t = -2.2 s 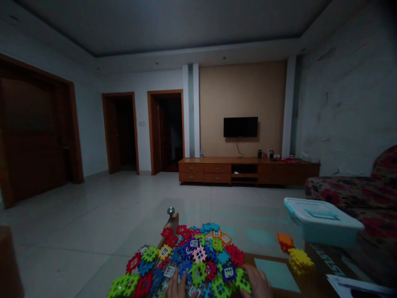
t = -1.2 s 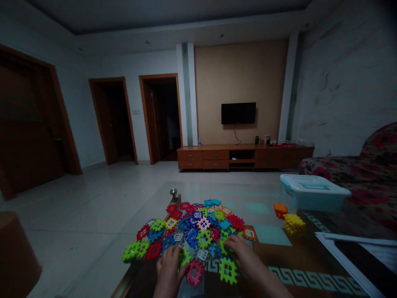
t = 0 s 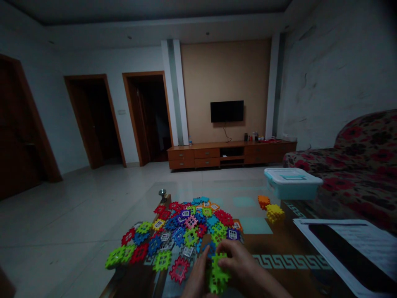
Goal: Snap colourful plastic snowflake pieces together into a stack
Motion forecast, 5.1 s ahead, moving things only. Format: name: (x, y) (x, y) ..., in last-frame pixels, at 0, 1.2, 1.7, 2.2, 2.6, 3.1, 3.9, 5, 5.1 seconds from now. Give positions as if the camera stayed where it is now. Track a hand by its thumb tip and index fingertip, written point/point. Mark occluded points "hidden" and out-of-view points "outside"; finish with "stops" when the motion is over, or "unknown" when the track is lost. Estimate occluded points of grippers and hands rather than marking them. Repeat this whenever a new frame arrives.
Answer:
stack of green snowflake pieces: (217, 282) (217, 282) (217, 282) (217, 282) (217, 282) (217, 282) (217, 282) (217, 278) (217, 274)
green snowflake piece: (163, 261) (156, 251) (168, 268) (163, 256) (210, 269) (213, 270) hidden hidden hidden
green snowflake piece: (191, 238) (191, 238) (191, 238) (191, 238) (191, 238) (191, 238) (199, 242) (217, 266) hidden
green snowflake piece: hidden hidden (231, 226) (231, 226) (231, 226) (231, 226) (231, 226) (222, 229) (223, 234)
left hand: outside/(210, 251) (153, 257)/(158, 246) (168, 273)/(170, 257) (167, 256)/(165, 248) (215, 284)/(212, 255) (215, 280)/(215, 260) (193, 256)/(197, 240) (210, 291)/(216, 270) (209, 295)/(214, 260)
right hand: (222, 265)/(216, 256) (222, 251)/(217, 243) (224, 253)/(218, 244) (220, 244)/(213, 243) (218, 255)/(215, 240) unknown

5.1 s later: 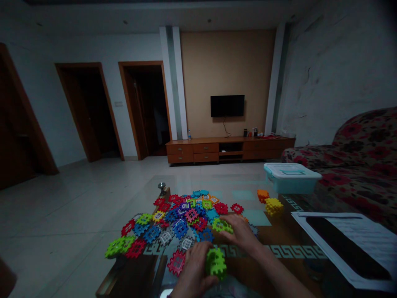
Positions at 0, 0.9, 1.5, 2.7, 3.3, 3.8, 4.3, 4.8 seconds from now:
green snowflake piece: (124, 243) (126, 243) (130, 248) (122, 255) (129, 248) hidden hidden hidden
green snowflake piece: hidden hidden hidden hidden (192, 207) (219, 215) (216, 225) (225, 224)
left hand: (209, 283)/(213, 251) (126, 247)/(131, 245) (124, 249)/(119, 247) (145, 246)/(148, 234) (132, 246)/(129, 237) (217, 268)/(214, 241) (214, 272)/(214, 241) (217, 279)/(214, 256)
right hand: (223, 235)/(219, 222) (229, 236)/(224, 223) (225, 246)/(217, 230) (199, 230)/(192, 220) (200, 213)/(197, 213) (222, 227)/(216, 213) (220, 238)/(212, 221) (222, 242)/(220, 216)

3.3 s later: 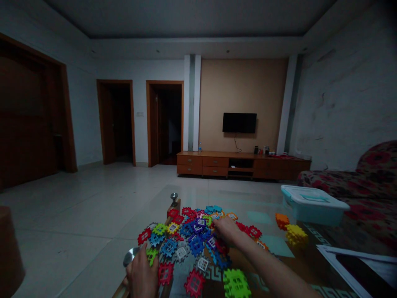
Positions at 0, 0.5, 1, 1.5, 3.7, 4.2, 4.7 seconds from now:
stack of green snowflake pieces: (236, 284) (240, 285) (239, 286) (242, 285) (245, 284) (236, 291) (235, 281)
green snowflake piece: (210, 221) (237, 235) (234, 245) (246, 245) hidden hidden hidden
left hand: (152, 254)/(148, 244) (238, 296)/(234, 263) outside/(233, 263) outside/(235, 280) (233, 284)/(230, 251) outside/(219, 272) outside/(224, 262)
right hand: (218, 230)/(215, 229) (241, 248)/(234, 232) (238, 261)/(229, 240) (244, 265)/(240, 236) outside/(238, 260) outside/(232, 271) outside/(228, 259)

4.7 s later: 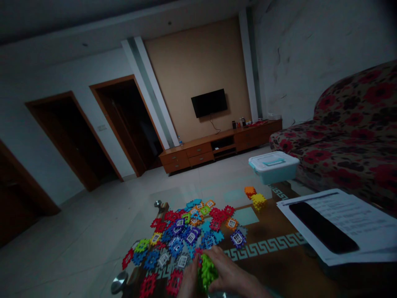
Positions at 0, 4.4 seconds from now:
stack of green snowflake pieces: (207, 271) (272, 212)
left hand: (205, 293)/(202, 255) (269, 221)/(268, 207)
right hand: outside/(200, 255) (280, 213)/(271, 200)

